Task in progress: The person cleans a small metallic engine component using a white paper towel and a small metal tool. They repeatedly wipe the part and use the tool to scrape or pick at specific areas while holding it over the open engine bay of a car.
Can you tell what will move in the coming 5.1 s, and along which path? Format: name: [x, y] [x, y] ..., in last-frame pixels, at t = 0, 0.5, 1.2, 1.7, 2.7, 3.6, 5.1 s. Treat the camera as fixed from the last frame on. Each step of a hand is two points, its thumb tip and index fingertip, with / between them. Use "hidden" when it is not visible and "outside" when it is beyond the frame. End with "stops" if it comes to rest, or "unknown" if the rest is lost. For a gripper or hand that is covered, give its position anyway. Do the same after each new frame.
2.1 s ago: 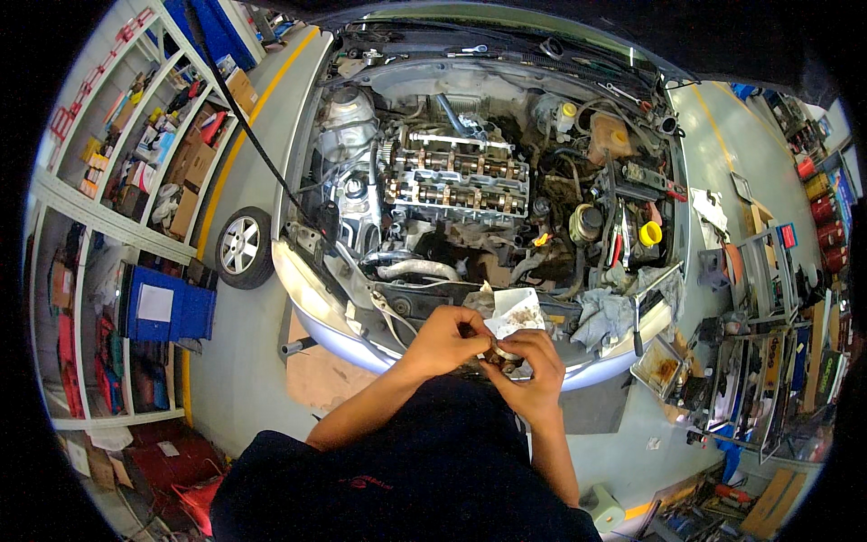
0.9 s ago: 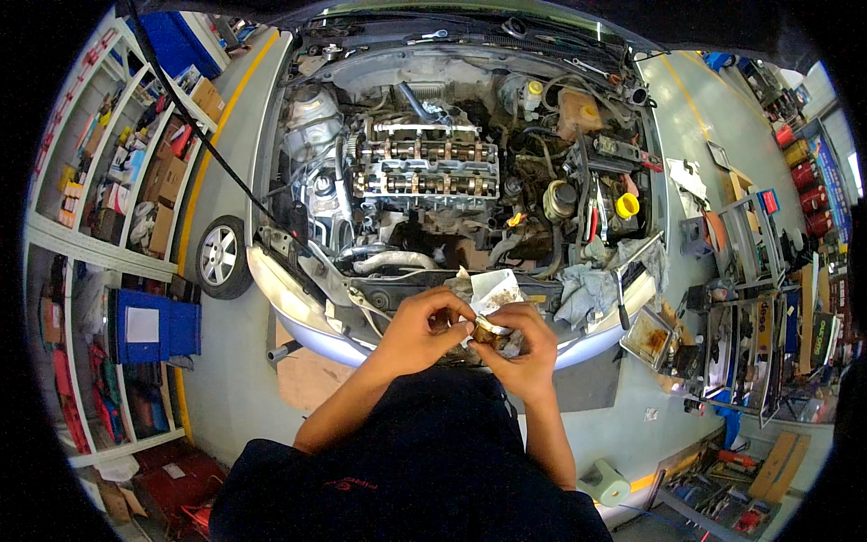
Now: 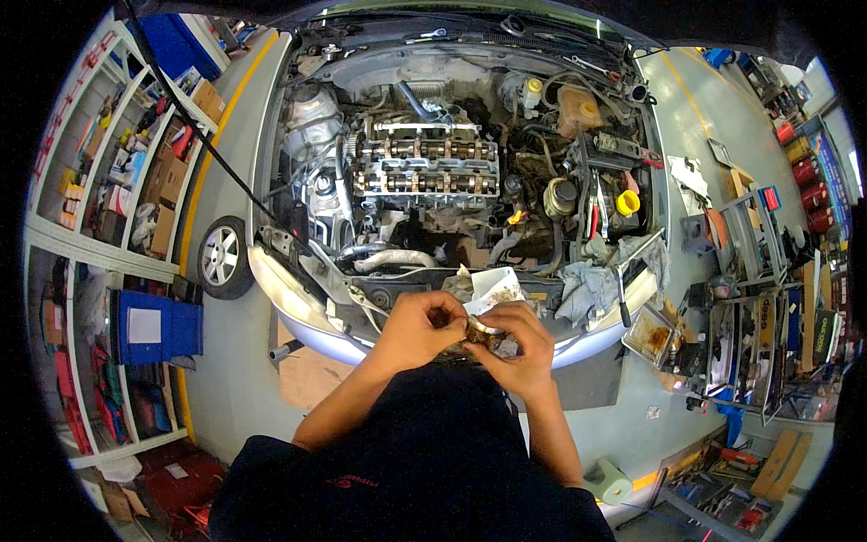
small brass and silver engine component: [482, 331] [483, 334] [491, 335] [496, 345] [510, 346] [504, 371] [499, 378]
left hand: [465, 327]/[461, 322] [463, 329]/[458, 327] [466, 335]/[466, 325] [468, 341]/[469, 328] [463, 362]/[468, 350] [465, 376]/[477, 368] [452, 383]/[467, 375]
right hand: [472, 343]/[484, 320] [469, 346]/[480, 323] [475, 346]/[488, 320] [476, 356]/[490, 329] [495, 361]/[511, 328] [493, 391]/[496, 355] [489, 401]/[491, 366]

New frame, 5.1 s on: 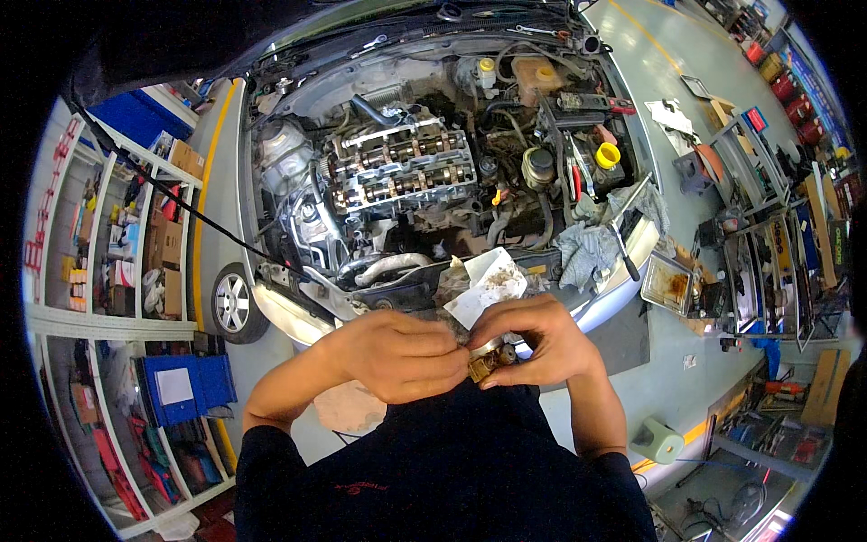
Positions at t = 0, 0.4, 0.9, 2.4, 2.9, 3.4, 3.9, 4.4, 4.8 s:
small brass and silver engine component: [489, 359] [490, 359] [488, 359] [485, 357] [487, 357] [486, 356] [489, 362] [487, 358] [483, 329]
left hand: [444, 373]/[455, 362] [443, 375]/[455, 366] [440, 374]/[452, 365] [440, 368]/[455, 362] [441, 368]/[464, 359] [439, 370]/[461, 361] [439, 375]/[452, 371] [437, 373]/[452, 366] [447, 344]/[442, 333]
right hand: [485, 384]/[478, 348] [484, 385]/[477, 349] [483, 387]/[475, 348] [480, 383]/[472, 347] [479, 381]/[473, 347] [477, 383]/[471, 334] [484, 393]/[470, 329] [485, 391]/[474, 326] [472, 352]/[481, 311]

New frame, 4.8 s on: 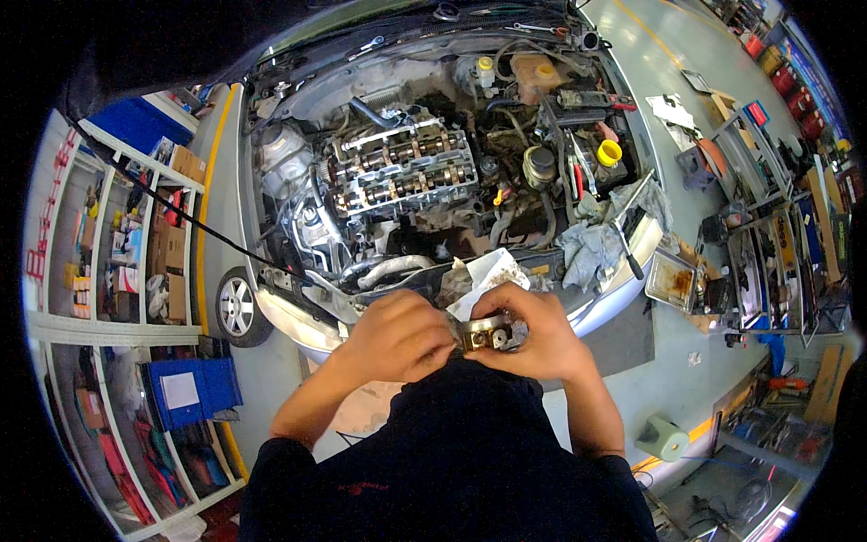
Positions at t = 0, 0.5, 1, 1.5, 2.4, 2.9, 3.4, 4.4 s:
small brass and silver engine component: [485, 333] [474, 315] [459, 310] [459, 306] [466, 300] [466, 299] [474, 289] [492, 320]
left hand: [449, 349]/[444, 337] [457, 322]/[443, 311] [438, 299]/[439, 291] [439, 302]/[441, 289] [468, 333]/[458, 325] [465, 335]/[454, 323] [471, 325]/[466, 309] [477, 341]/[470, 329]
right hand: [475, 356]/[483, 315] [464, 329]/[469, 295] [467, 336]/[460, 282] [461, 338]/[465, 285] [471, 326]/[465, 280] [470, 326]/[465, 281] [472, 311]/[480, 268] [493, 303]/[481, 304]

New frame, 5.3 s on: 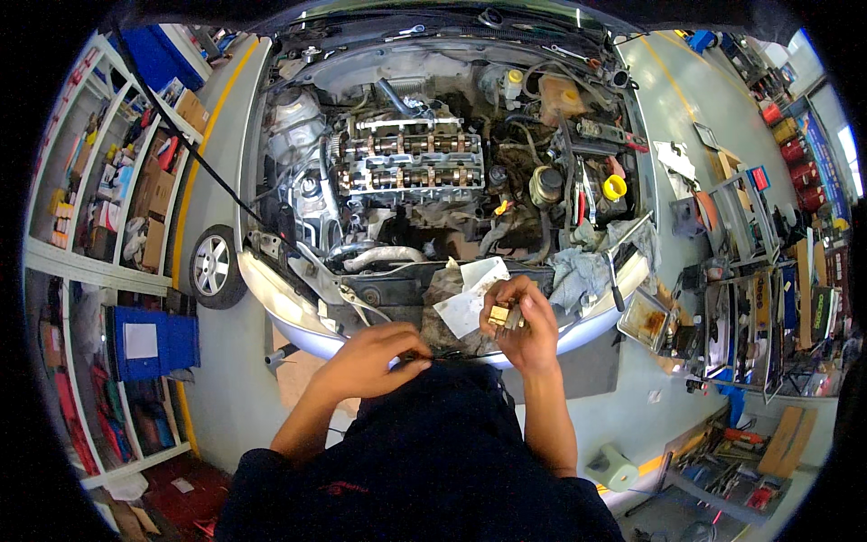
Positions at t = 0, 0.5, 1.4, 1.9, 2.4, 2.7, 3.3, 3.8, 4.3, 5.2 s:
small brass and silver engine component: [504, 314] [503, 330] [471, 351] [465, 352] [483, 343] [485, 340] [498, 329] stops
small thin metal scraping tool: [431, 359] [472, 348] hidden hidden [464, 348] [465, 352] [443, 348] hidden hidden [478, 345]
left hand: [424, 366]/[421, 357] [477, 353]/[476, 346] [467, 352]/[457, 357] [463, 358]/[457, 357] [463, 350]/[455, 346] [463, 352]/[449, 344] [451, 354]/[446, 346] [480, 355]/[485, 343] [479, 349]/[476, 339] [474, 352]/[464, 339]
right hand: [530, 297]/[502, 300] [503, 337]/[503, 317] [475, 355]/[469, 344] [471, 356]/[464, 347] [476, 344]/[479, 335] [481, 337]/[486, 328] [505, 333]/[506, 320] [509, 330]/[511, 316] [511, 326]/[513, 315] [498, 332]/[502, 319]

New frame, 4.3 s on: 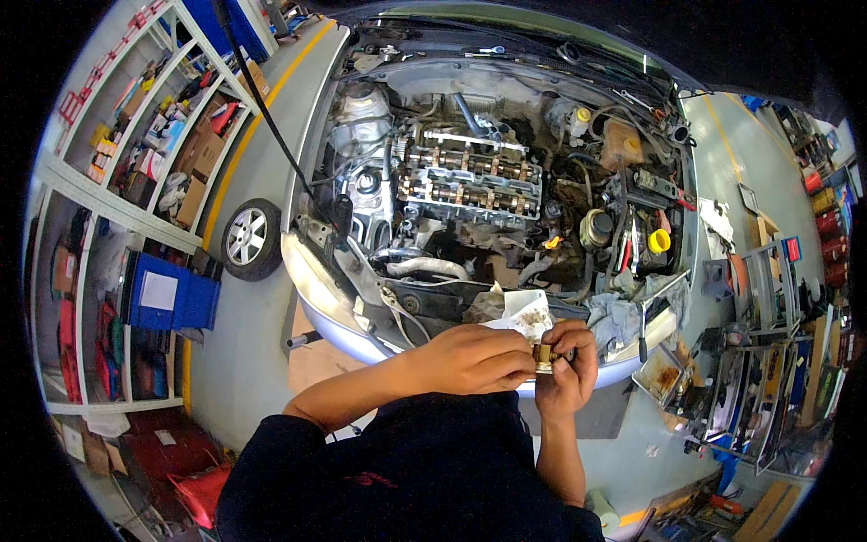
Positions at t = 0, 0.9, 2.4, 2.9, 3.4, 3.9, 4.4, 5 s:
small brass and silver engine component: [547, 359] [541, 361] [537, 348] [531, 344] [533, 349] [548, 350] [559, 353] [543, 350]
small thin metal scraping tool: hidden [521, 373] [479, 354] [471, 349] [489, 356] [505, 363] [511, 383] hidden
left hand: [522, 377]/[523, 367] [515, 379]/[510, 365] [500, 355]/[499, 347] [495, 354]/[493, 344] [488, 344]/[488, 339] [506, 354]/[499, 358] [502, 393]/[501, 378] [515, 368]/[537, 363]
right hand: [557, 361]/[559, 351] [544, 364]/[548, 353] [529, 348]/[533, 340] [525, 344]/[530, 336] [520, 354]/[530, 345] [547, 354]/[552, 342] [573, 361]/[568, 343] [558, 343]/[545, 342]

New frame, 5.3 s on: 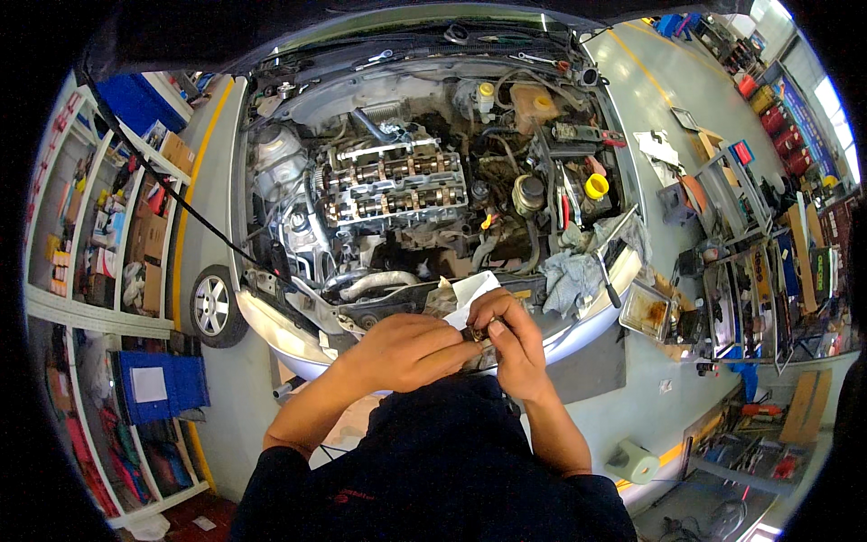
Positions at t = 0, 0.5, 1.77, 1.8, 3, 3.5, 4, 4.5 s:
small brass and silver engine component: [478, 333] [477, 337] [475, 351] [475, 351] [479, 348] [466, 348] [459, 353] [456, 349]
left hand: [458, 363]/[476, 346] [459, 363]/[473, 346] [445, 372]/[460, 363] [446, 372]/[460, 363] [469, 368]/[453, 359] stops
right hand: [491, 324]/[481, 324] [487, 326]/[478, 327] [492, 336]/[480, 334] [492, 336]/[480, 335] [493, 340]/[487, 336] [471, 354]/[468, 346] [464, 362]/[459, 352] [461, 361]/[458, 354]

